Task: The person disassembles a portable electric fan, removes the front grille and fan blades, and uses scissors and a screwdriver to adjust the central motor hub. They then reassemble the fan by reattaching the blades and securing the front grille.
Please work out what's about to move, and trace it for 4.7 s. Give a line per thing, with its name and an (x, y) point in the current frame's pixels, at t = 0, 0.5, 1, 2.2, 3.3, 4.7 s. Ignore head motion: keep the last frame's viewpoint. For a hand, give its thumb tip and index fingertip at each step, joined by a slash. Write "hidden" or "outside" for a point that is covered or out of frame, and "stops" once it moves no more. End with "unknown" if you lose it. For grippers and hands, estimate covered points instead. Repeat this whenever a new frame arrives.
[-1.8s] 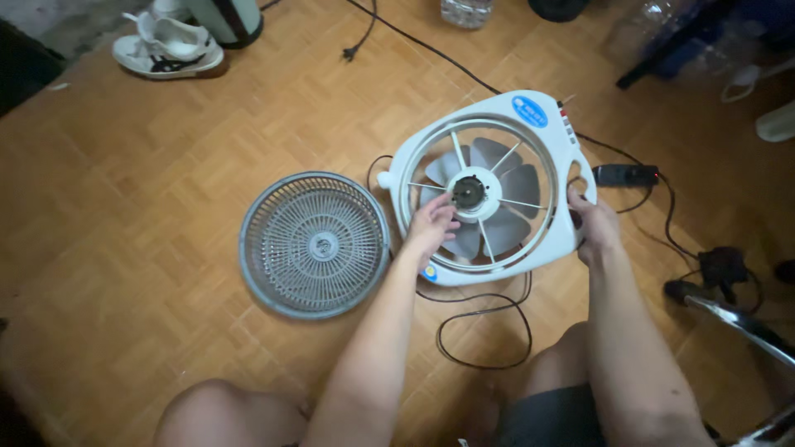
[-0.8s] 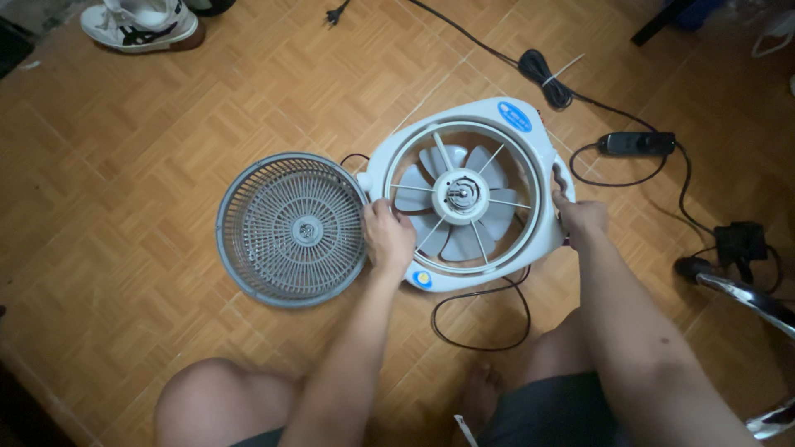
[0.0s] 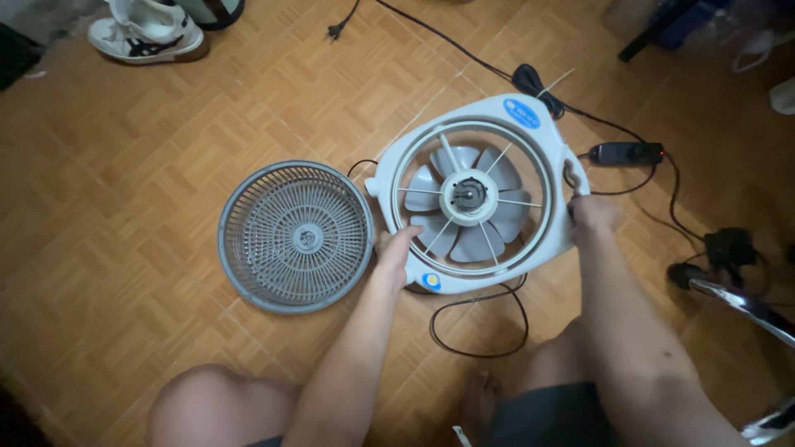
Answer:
white box fan: (472, 195) (532, 167) (522, 203) (454, 283) (471, 282) (489, 195)
left hand: (420, 227)/(419, 225) (437, 232)/(409, 194) (504, 399)/(447, 286) outside/(388, 384) outside/(410, 362) (470, 325)/(434, 237)
right hand: (570, 202)/(573, 205) (645, 206)/(641, 184) (628, 212)/(607, 213) (613, 359)/(676, 240) (615, 347)/(673, 241) (615, 172)/(564, 176)

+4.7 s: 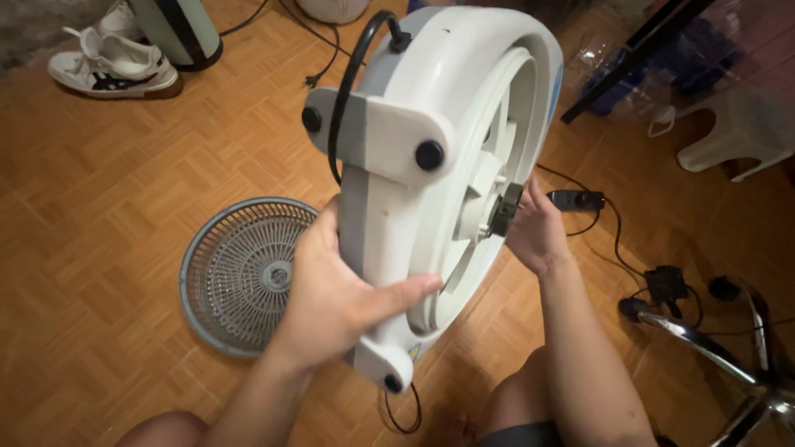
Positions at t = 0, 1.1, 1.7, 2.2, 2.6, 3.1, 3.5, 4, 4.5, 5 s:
white box fan: (435, 186) (443, 213) (442, 217) (432, 222) (432, 222) (432, 222) (432, 222) hidden hidden hidden
left hand: (429, 282)/(395, 206) (385, 225)/(387, 226) (388, 226)/(387, 227) (417, 263)/(416, 268) (590, 298)/(587, 310) outside outside outside outside outside
right hand: (534, 178)/(493, 181) (499, 201)/(509, 214) (501, 207)/(512, 221) (506, 238)/(505, 240) (656, 344)/(627, 326) outside outside unknown

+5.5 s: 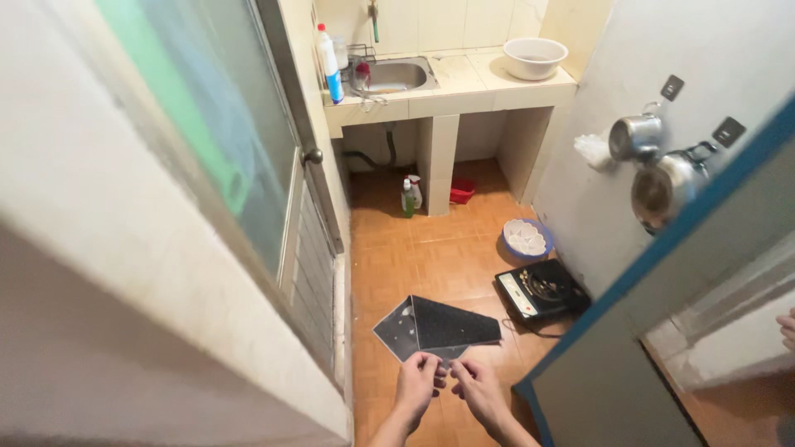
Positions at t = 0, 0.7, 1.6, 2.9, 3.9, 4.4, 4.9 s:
metal scissors: (369, 98) (369, 98) (369, 98) (393, 63) (391, 222) (441, 372) outside
left hand: (433, 358)/(440, 364) (369, 243)/(373, 246) (361, 166)/(354, 178) (403, 134)/(407, 134) (383, 264)/(381, 265) (433, 409)/(431, 402) outside
right hand: (455, 364)/(447, 371) (423, 277)/(420, 284) (408, 173)/(407, 180) (408, 110)/(406, 115) (382, 261)/(379, 268) (429, 397)/(427, 406) outside

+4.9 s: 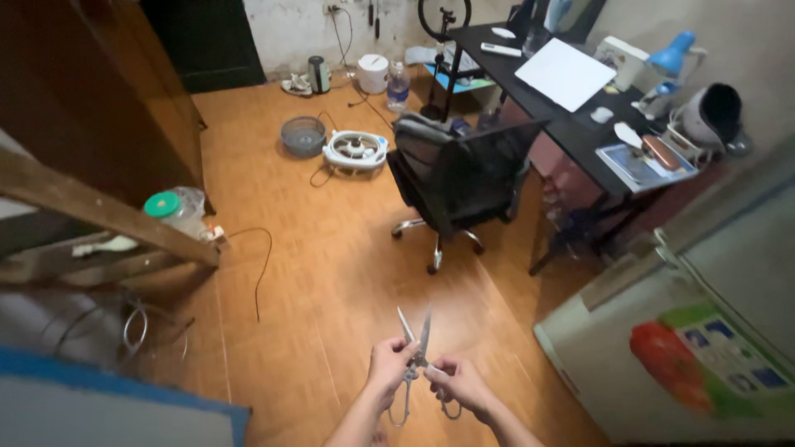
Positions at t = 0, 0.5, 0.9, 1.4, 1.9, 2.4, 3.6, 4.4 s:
white box fan: (356, 151) (356, 151) (356, 151) (356, 151) (356, 151) (369, 162) (382, 156) (383, 161)
metal scissors: (417, 360) (368, 215) (336, 138) (336, 99) (356, 105) (374, 130) stops
left hand: (417, 342)/(418, 353) (368, 205)/(366, 212) (331, 133)/(335, 137) (307, 111)/(310, 113) (323, 109)/(324, 111) (365, 120)/(364, 124) (379, 121)/(374, 131) (379, 123)/(374, 135)
right hand: (427, 370)/(428, 377) (371, 216)/(373, 226) (335, 138)/(339, 144) (333, 96)/(334, 103) (354, 101)/(353, 106) (373, 126)/(371, 129) stops

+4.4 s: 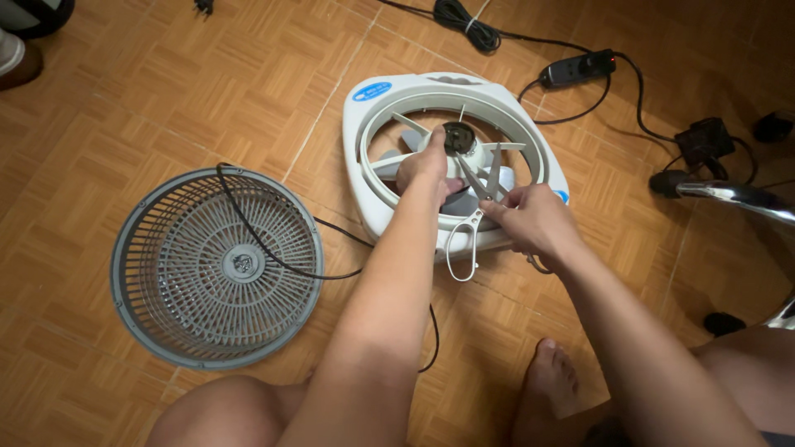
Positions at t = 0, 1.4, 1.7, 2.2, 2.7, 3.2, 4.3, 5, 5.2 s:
white box fan: (452, 161) (446, 150) (443, 141) (441, 130) (449, 112) (466, 109) (449, 89) (454, 79) (450, 76)
metal scissors: (486, 206) (503, 205) (506, 203) (513, 201) (552, 192) (541, 175) (528, 164) (534, 144) (526, 148)
left hand: (441, 124)/(435, 161) (456, 122)/(446, 153) (457, 117)/(444, 151) (456, 117)/(435, 150) (441, 115)/(432, 140) (416, 114)/(423, 136) (403, 101)/(412, 127) (398, 101)/(413, 115) (395, 96)/(410, 111)
right hand: (483, 204)/(502, 226) (499, 206)/(511, 219) (504, 202)/(507, 213) (507, 202)/(520, 219) (554, 200)/(557, 211) (543, 191)/(552, 178) (545, 175)/(554, 182) (552, 157)/(556, 151) (542, 158)/(546, 160)

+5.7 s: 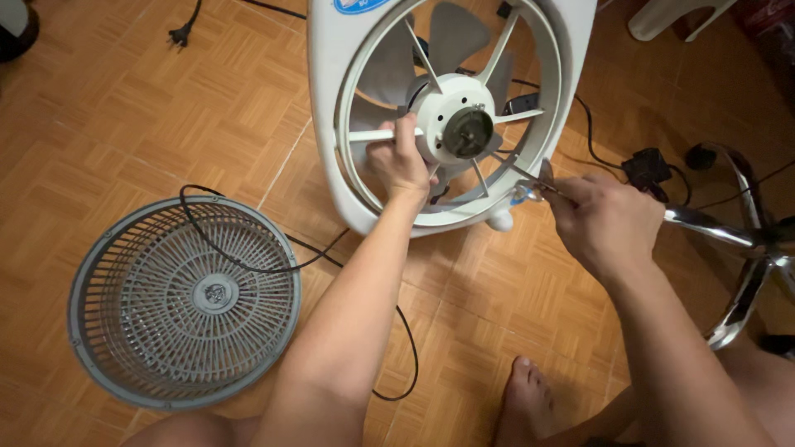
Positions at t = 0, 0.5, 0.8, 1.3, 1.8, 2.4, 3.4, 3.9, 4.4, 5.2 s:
white box fan: (447, 109) (446, 103) (448, 103) (446, 100) (448, 95) (456, 81) (468, 70) (479, 62) (469, 31) outside
metal scissors: (539, 184) (548, 182) (539, 188) (536, 178) (536, 175) (542, 180) (546, 198) (574, 193) (524, 278) (461, 305)
left hand: (407, 115)/(416, 130) (407, 109)/(419, 126) (408, 109)/(421, 123) (405, 107)/(418, 123) (406, 102)/(418, 119) (416, 93)/(421, 117) (426, 84)/(428, 114) (436, 71)/(434, 104) (404, 54)/(413, 94) outside
right hand: (552, 195)/(556, 192) (556, 185)/(562, 185) (551, 196)/(555, 194) (546, 189)/(555, 192) (550, 184)/(555, 185) (555, 195)/(565, 197) (552, 211)/(567, 207) (591, 208)/(616, 199) (526, 285)/(539, 288) outside

